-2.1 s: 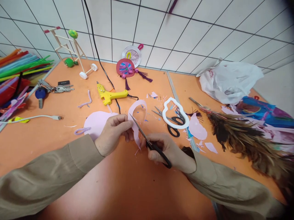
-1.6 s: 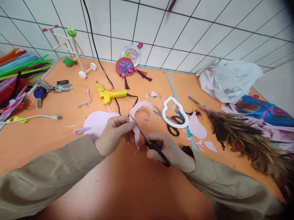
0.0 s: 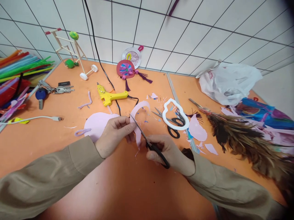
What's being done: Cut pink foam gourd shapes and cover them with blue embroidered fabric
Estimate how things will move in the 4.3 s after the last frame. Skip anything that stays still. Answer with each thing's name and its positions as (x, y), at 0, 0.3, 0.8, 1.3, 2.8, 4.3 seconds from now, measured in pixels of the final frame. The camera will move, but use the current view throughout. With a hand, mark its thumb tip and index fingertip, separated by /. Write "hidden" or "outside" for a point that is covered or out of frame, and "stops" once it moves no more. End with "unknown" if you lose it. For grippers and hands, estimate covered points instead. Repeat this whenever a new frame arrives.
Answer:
pink foam gourd outline: (138, 121) (138, 120) (137, 118) (133, 118) (143, 206) (137, 198)
black-handled scissors: (150, 144) (149, 144) (150, 144) (151, 139) (149, 127) (150, 121)
left hand: (140, 123)/(133, 133) (139, 122)/(132, 131) (142, 126)/(136, 133) (139, 124)/(135, 130) (132, 191)/(131, 195) (147, 179)/(132, 171)
right hand: (145, 153)/(145, 154) (145, 155)/(147, 154) (143, 155)/(147, 153) (148, 148)/(144, 143) (142, 136)/(152, 125) (154, 126)/(154, 127)

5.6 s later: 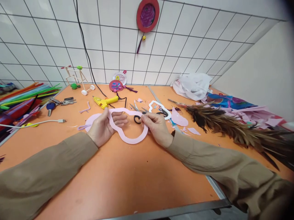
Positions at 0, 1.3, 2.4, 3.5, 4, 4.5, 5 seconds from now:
pink foam gourd outline: (130, 125) (131, 145) (124, 139) (124, 138) (125, 135) (124, 136) (124, 138)
black-handled scissors: (139, 114) (139, 114) (138, 114) (142, 116) (148, 122) (140, 126) (139, 128)
left hand: (110, 106)/(121, 114) (129, 121)/(126, 120) (129, 121)/(124, 125) (128, 124)/(128, 127) (126, 121)/(125, 122) (127, 120)/(123, 123) (126, 119)/(122, 122)
right hand: (140, 115)/(141, 124) (133, 131)/(138, 136) (141, 117)/(140, 117) (142, 113)/(140, 115) (150, 128)/(142, 123) (136, 133)/(138, 131) (137, 133)/(134, 134)

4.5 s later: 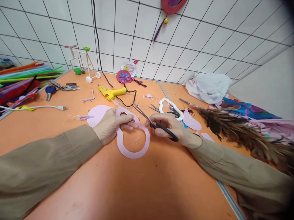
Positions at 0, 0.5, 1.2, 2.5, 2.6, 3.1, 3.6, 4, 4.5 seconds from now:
pink foam gourd outline: (132, 133) (131, 135) (131, 135) (131, 135) (132, 134) (133, 134) (134, 128) (137, 122) (138, 126)
black-handled scissors: (155, 125) (151, 126) (150, 127) (150, 127) (151, 123) (156, 113) (147, 110) (151, 104) (151, 105)
left hand: (138, 116)/(132, 118) (135, 114)/(131, 117) (135, 114)/(131, 117) (134, 114)/(131, 117) (135, 112)/(132, 118) (130, 112)/(132, 117) (127, 104)/(132, 115) (123, 105)/(129, 109) (138, 113)/(140, 107)
right hand: (149, 133)/(148, 130) (150, 132)/(142, 132) (147, 136)/(141, 133) (145, 137)/(143, 133) (146, 130)/(143, 127) (148, 120)/(147, 112) (136, 123)/(138, 114) (144, 113)/(141, 111) (143, 116)/(142, 120)

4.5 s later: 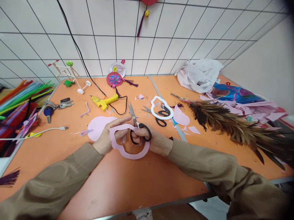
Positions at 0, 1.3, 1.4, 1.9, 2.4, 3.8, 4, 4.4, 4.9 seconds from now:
pink foam gourd outline: (130, 140) (137, 129) (132, 127) (129, 129) (127, 127) (127, 121) (127, 123) (129, 126) (130, 125)
black-handled scissors: (137, 125) (142, 130) (145, 131) (151, 135) (150, 113) (140, 136) (139, 138) (145, 137) (140, 134)
left hand: (129, 129)/(132, 119) (125, 126)/(126, 126) (121, 124)/(122, 126) (118, 126)/(121, 127) (119, 127)/(121, 128) (124, 123)/(124, 123) (125, 122)/(124, 125) (125, 123)/(125, 124) (127, 123)/(125, 120)
right hand: (132, 133)/(134, 132) (135, 135)/(134, 128) (138, 138)/(139, 135) (147, 132)/(140, 128) (149, 120)/(149, 116) (141, 142)/(136, 144) (145, 144)/(136, 148) (150, 146)/(137, 145) (141, 139)/(135, 142)

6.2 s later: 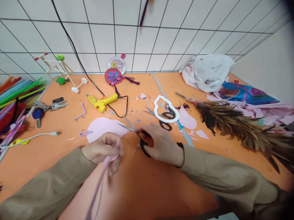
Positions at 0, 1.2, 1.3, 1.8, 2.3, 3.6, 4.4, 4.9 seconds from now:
pink foam gourd outline: (99, 186) (129, 139) (128, 140) (128, 140) (129, 142) (134, 147) (137, 151) (138, 156)
black-handled scissors: (139, 134) (150, 120) (150, 119) (151, 120) (150, 121) (148, 123) (145, 125) (146, 122)
left hand: (120, 150)/(121, 153) (113, 120)/(126, 126) (113, 120)/(126, 125) (120, 123)/(126, 124) (125, 127)/(121, 132) (128, 128)/(128, 133) (130, 128)/(129, 134) (132, 132)/(126, 137)
right hand: (141, 143)/(138, 133) (143, 124)/(145, 118) (143, 124)/(146, 118) (142, 126)/(145, 118) (142, 127)/(144, 119) (138, 132)/(140, 126) (139, 136)/(139, 130) (137, 133)/(138, 124)

